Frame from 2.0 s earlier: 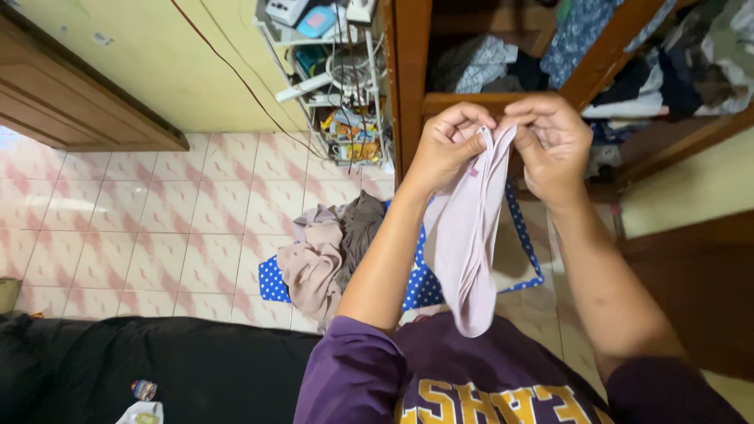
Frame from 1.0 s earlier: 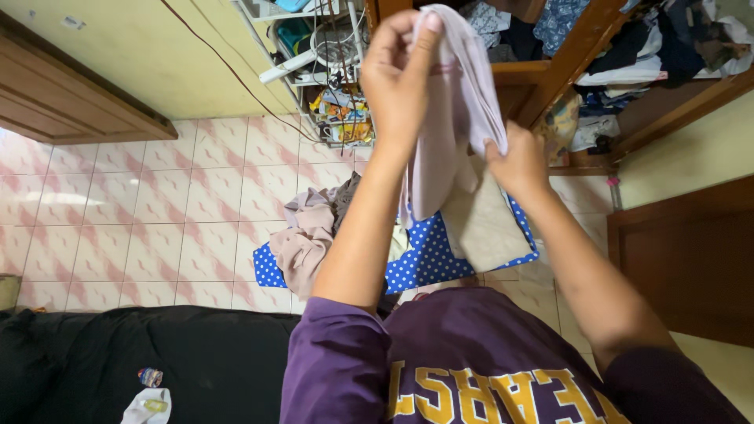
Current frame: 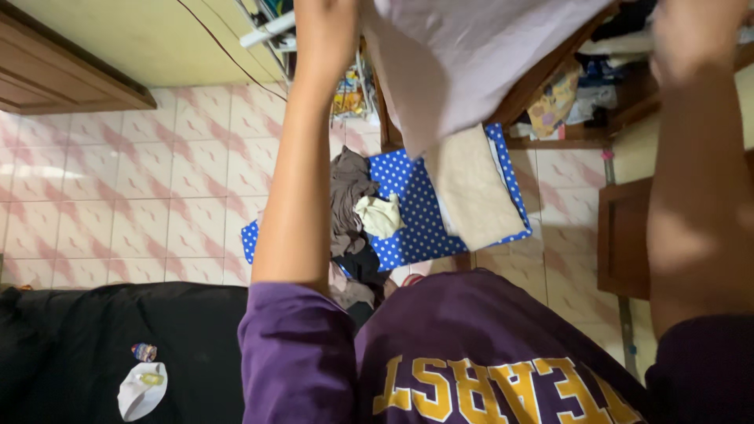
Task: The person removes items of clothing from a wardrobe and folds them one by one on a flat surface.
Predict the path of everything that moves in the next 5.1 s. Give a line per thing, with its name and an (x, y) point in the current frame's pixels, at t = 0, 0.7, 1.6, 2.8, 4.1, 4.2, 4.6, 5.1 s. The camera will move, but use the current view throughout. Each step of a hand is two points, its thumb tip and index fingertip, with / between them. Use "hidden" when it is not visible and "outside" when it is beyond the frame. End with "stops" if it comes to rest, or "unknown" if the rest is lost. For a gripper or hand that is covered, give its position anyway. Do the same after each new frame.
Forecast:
pale lilac scarf with pink label: (459, 59) (482, 199) (458, 206) (489, 164) (480, 179) (469, 181) (481, 163) (481, 163)
left hand: outside (424, 219)/(422, 213) (426, 218)/(400, 216) (426, 148)/(416, 162) (447, 157)/(424, 144) (421, 158)/(400, 149) (320, 232)/(315, 227) (299, 228)/(299, 228)
right hand: outside (565, 207)/(565, 205) (490, 189)/(505, 177) (551, 144)/(545, 141) (469, 204)/(464, 181) (462, 199)/(451, 182) (370, 206)/(355, 197) (333, 217)/(318, 198)

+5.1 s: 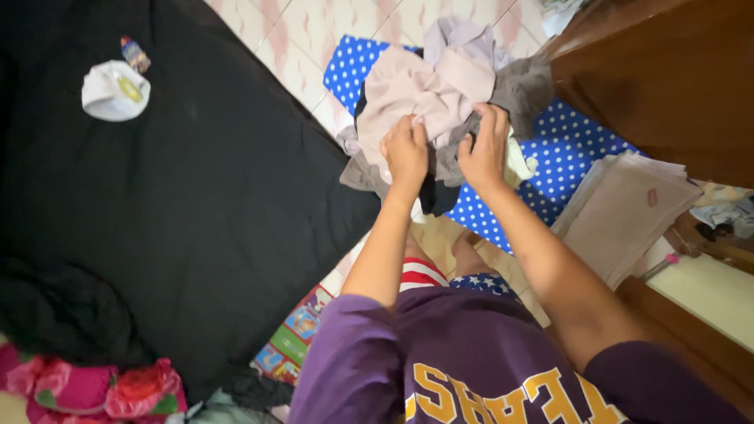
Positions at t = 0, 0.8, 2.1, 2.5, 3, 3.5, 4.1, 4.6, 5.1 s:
dusty pink scarf: (415, 104) (495, 65) (610, 170) (624, 200) (581, 200) (645, 209) (626, 213) (615, 147) (615, 253)
left hand: (421, 118)/(419, 115) outside (717, 46)/(725, 6) outside (730, 164)/(734, 126) (742, 109)/(731, 112) (752, 144)/outside unknown
right hand: (469, 138)/(477, 104) (580, 134)/(573, 110) outside outside (749, 146)/outside outside outside outside outside

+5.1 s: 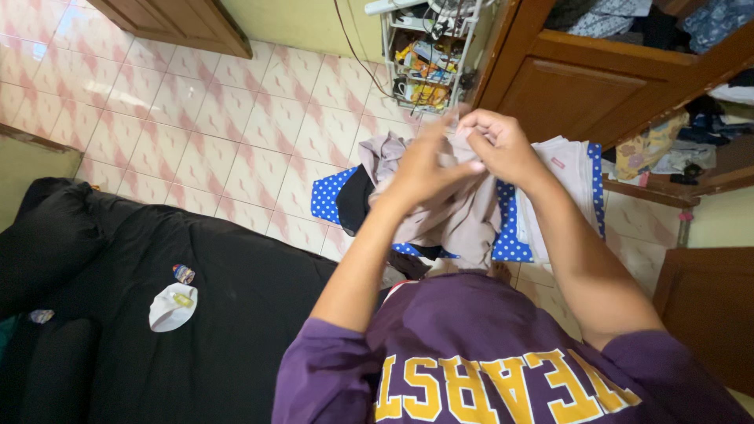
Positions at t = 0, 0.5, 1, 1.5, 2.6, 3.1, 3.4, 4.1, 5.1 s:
dusty pink scarf: (454, 206) (445, 188) (459, 160) (463, 210) (436, 218) (445, 213) (447, 218) (447, 217) (411, 184)
left hand: (468, 158)/(442, 110) (453, 118)/(456, 101) (326, 76)/(324, 95) (417, 159)/(406, 107) (449, 147)/(458, 142) (463, 153)/(459, 140) (459, 155)/(462, 142) (451, 156)/(460, 151) (304, 55)/(310, 56)
right hand: (466, 134)/(460, 134) (470, 177)/(469, 162) (624, 121)/(621, 124) (575, 129)/(576, 131) (457, 164)/(450, 156) (474, 149)/(474, 144) (473, 148)/(473, 143) (468, 150)/(471, 148) (497, 253)/(507, 240)

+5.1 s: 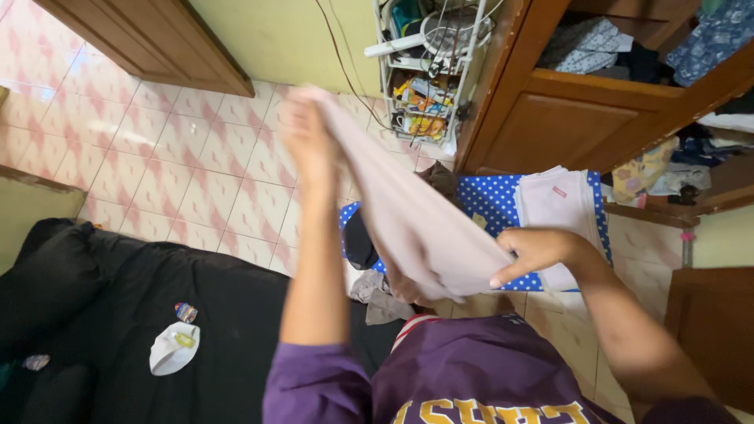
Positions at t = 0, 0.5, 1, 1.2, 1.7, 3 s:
dusty pink scarf: (412, 218) (384, 187) (395, 158) (395, 166) (423, 256) (545, 207)
left hand: (308, 100)/(314, 99) (125, 125)/(140, 122) (75, 145)/(86, 130) (176, 113)/(184, 111) (445, 140)/(445, 132) (470, 234)/(463, 225)
right hand: (501, 285)/(510, 270) (548, 143)/(552, 135) (616, 38)/(624, 16) (592, 48)/(602, 9) (445, 152)/(445, 126) (589, 71)/(604, 55)

